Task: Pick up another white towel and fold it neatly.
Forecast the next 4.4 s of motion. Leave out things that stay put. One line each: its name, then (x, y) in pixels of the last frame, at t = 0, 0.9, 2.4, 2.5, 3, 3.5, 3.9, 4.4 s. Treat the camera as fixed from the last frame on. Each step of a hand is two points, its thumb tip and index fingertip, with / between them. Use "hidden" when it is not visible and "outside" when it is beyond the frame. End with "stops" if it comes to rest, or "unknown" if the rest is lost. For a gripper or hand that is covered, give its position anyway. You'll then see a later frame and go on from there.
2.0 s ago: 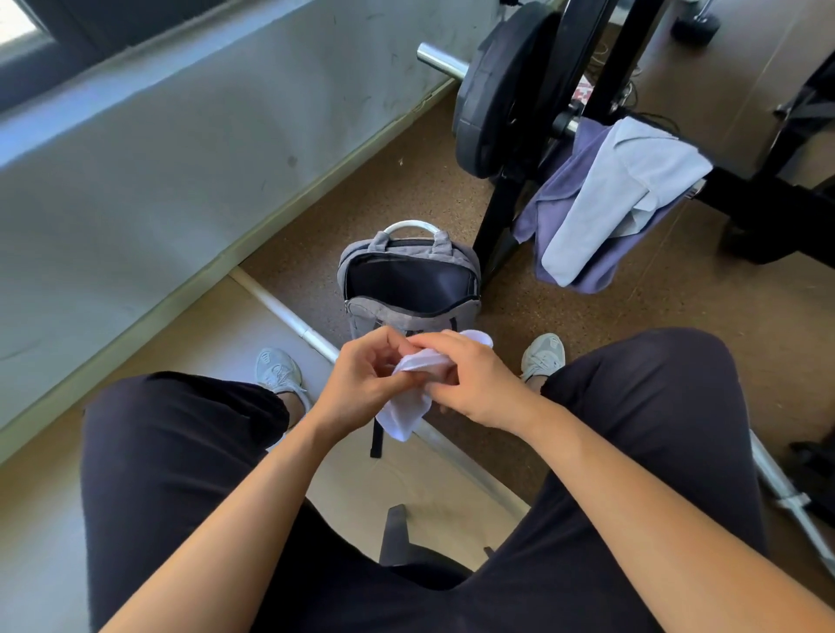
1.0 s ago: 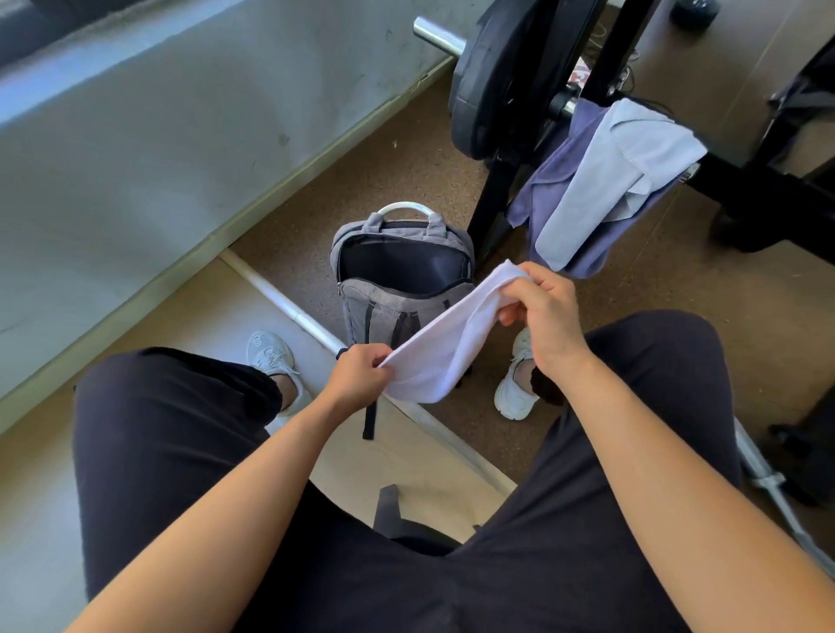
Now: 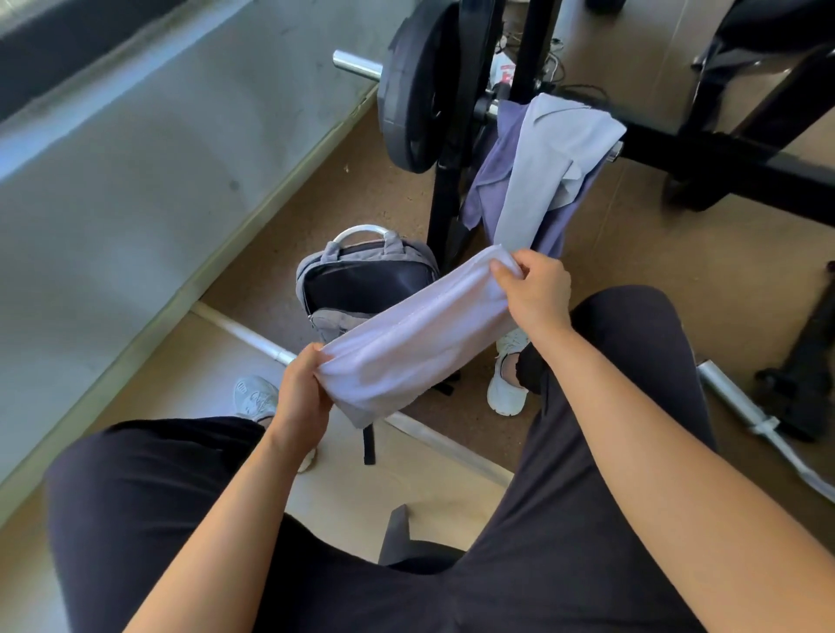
white towel: (415, 339) (413, 336) (394, 339) (397, 340) (400, 354) (412, 331) (409, 338) (404, 357)
left hand: (332, 356)/(332, 361) (337, 339)/(345, 336) (382, 379)/(377, 350) (378, 371)/(381, 353) (372, 369)/(361, 332) (412, 392)/(421, 340) (408, 367)/(374, 316) (401, 399)/(386, 372)
right hand: (495, 260)/(505, 281) (486, 278)/(496, 301) (411, 330)/(404, 312) (413, 332)/(406, 313) (403, 336)/(403, 336) (442, 281)/(402, 305) (421, 331)/(400, 317) (424, 334)/(443, 263)

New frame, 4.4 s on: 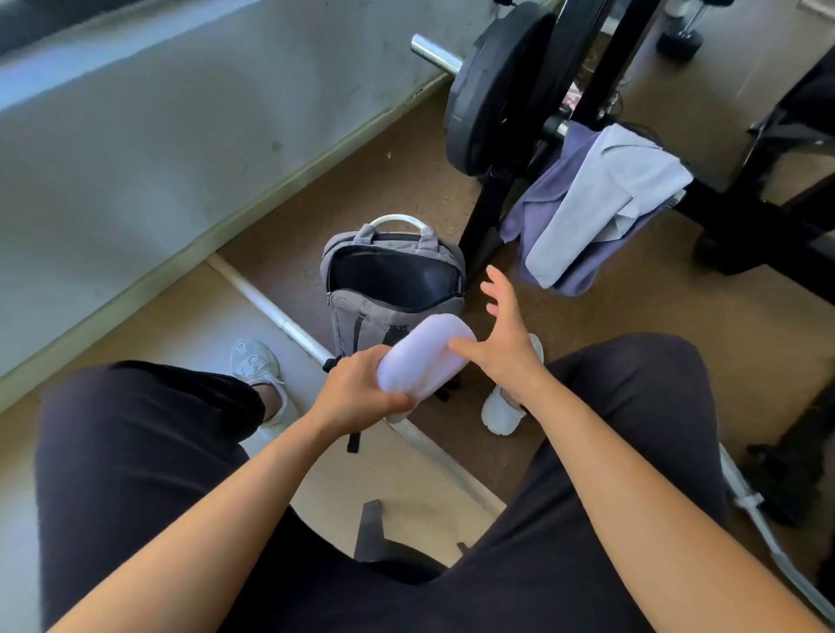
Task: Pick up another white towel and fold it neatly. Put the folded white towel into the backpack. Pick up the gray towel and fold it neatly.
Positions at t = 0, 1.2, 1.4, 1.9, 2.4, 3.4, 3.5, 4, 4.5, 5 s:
white towel: (424, 356) (418, 231) (380, 228) (386, 322) (388, 315) hidden hidden (468, 285) (468, 285) hidden
gray towel: (605, 196) (605, 196) (605, 196) (605, 196) (605, 196) (612, 186) (610, 192) (605, 186) (576, 142) (474, 234)
purple towel: (544, 200) (544, 200) (544, 200) (544, 200) (544, 200) (544, 200) (544, 200) (544, 200) (587, 224) (580, 201)
left hand: (413, 398)/(402, 367) (368, 283)/(363, 270) (365, 308)/(362, 256) (370, 333)/(357, 255) (371, 313)/(375, 275) (515, 257)/(525, 255) (531, 235)/(539, 231) (620, 161)/(607, 169) (601, 84)/(592, 91) (502, 173)/(520, 175)
right hand: (450, 338)/(484, 271) (429, 262)/(439, 234) (391, 261)/(398, 231) (413, 330)/(410, 316) (405, 320)/(403, 308) (603, 196)/(603, 198) (602, 194)/(596, 201) (606, 188)/(612, 206) (625, 209)/(665, 182) (634, 179)/(649, 174)

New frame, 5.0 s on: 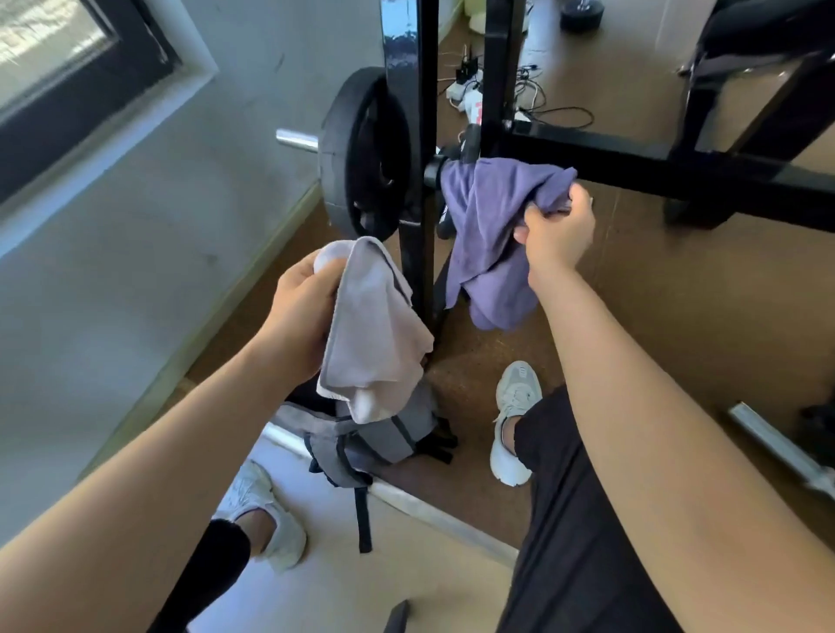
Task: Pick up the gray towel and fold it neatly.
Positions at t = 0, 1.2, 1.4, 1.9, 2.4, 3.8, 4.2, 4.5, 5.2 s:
gray towel: (370, 329) (337, 498) (328, 542) (328, 600) (334, 546) (368, 498) (377, 500) (374, 496) (311, 602)
left hand: (360, 270)/(376, 269) (331, 437)/(341, 429) (312, 495)/(310, 476) (334, 561)/(348, 557) (316, 548)/(302, 559) (296, 509)/(286, 533) (289, 539)/(296, 541) (282, 530)/(289, 543) (301, 511)/(301, 530)
right hand: (532, 206)/(547, 194) (367, 412)/(361, 413) (360, 422)/(374, 441) (303, 521)/(306, 543) (349, 414)/(364, 432) (408, 422)/(416, 434) (416, 414)/(421, 422) (416, 412)/(416, 397) (350, 525)/(311, 508)

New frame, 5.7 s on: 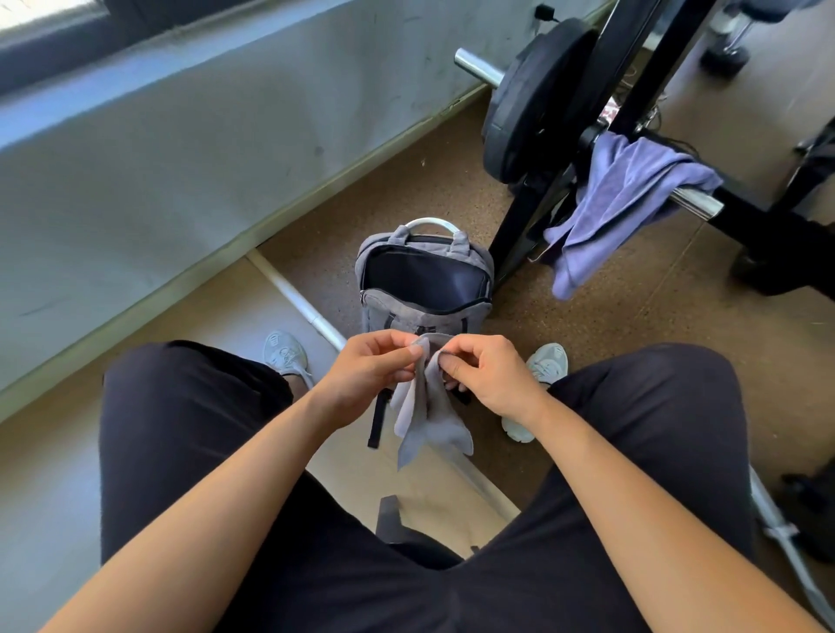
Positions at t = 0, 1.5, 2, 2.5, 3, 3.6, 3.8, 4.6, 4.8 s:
gray towel: (427, 398) (447, 388) (445, 370) (471, 351) (485, 344) (483, 346) (486, 352) (463, 350) (467, 350)
left hand: (423, 352)/(425, 354) (443, 365)/(440, 371) (391, 382)/(386, 389) (402, 370)/(414, 375) (454, 399)/(435, 378) (424, 371)/(409, 392) (412, 380)/(401, 392) (366, 383)/(356, 389) (377, 381)/(358, 379)
right hand: (442, 356)/(436, 363) (443, 341)/(440, 346) (475, 323)/(472, 327) (528, 294)/(520, 300) (517, 284)/(507, 287) (522, 280)/(514, 282) (543, 278)/(536, 281) (550, 293)/(544, 294) (559, 288)/(551, 291)

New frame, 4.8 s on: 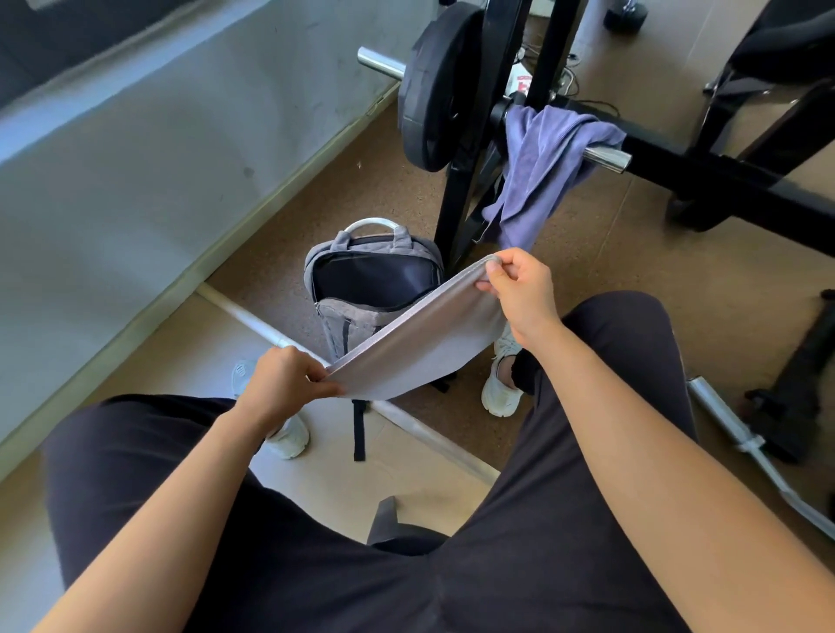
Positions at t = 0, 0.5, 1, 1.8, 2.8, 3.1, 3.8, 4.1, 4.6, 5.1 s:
gray towel: (420, 339) (400, 352) (382, 363) (381, 378) (390, 375) (378, 380) (426, 352) (437, 326) (449, 319) (448, 322)
left hand: (340, 389)/(321, 390) (307, 357)/(311, 351) (279, 339)/(286, 326) (302, 322)/(296, 338) (392, 359)/(375, 357) (391, 354)/(379, 353) (390, 393)/(389, 396) (366, 403)/(378, 394) (378, 399)/(375, 391) (381, 377)/(372, 370)
right hand: (494, 263)/(487, 267) (487, 345)/(479, 341) (473, 344)/(469, 336) (447, 329)/(457, 340) (398, 346)/(383, 316) (401, 365)/(371, 330) (451, 312)/(444, 318) (482, 295)/(480, 305) (491, 288)/(477, 286) (514, 277)/(509, 285)

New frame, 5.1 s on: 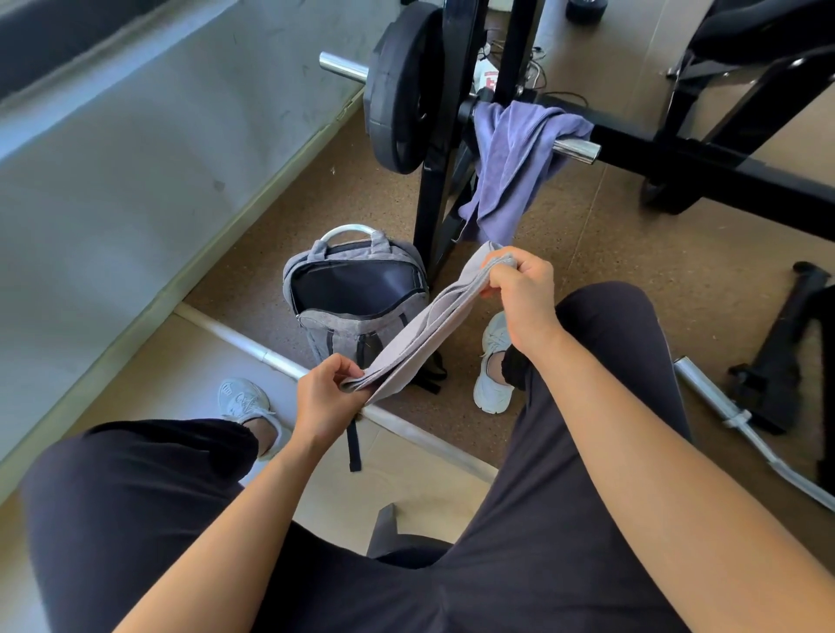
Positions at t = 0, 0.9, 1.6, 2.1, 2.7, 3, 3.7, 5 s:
gray towel: (431, 326) (393, 344) (383, 349) (345, 363) (388, 377) (379, 352) (376, 347) (376, 341)
left hand: (367, 387)/(358, 381) (274, 315)/(331, 338) (299, 314)/(306, 340) (327, 307)/(340, 335) (334, 334)/(369, 340) (353, 346)/(351, 351) (342, 340)/(341, 319) (338, 354)/(338, 322)
right hand: (494, 277)/(489, 285) (464, 267)/(468, 285) (460, 315)/(472, 309) (387, 390)/(368, 343) (399, 325)/(389, 328) (401, 327)/(402, 326) (400, 321)/(396, 300) (407, 328)/(393, 305)

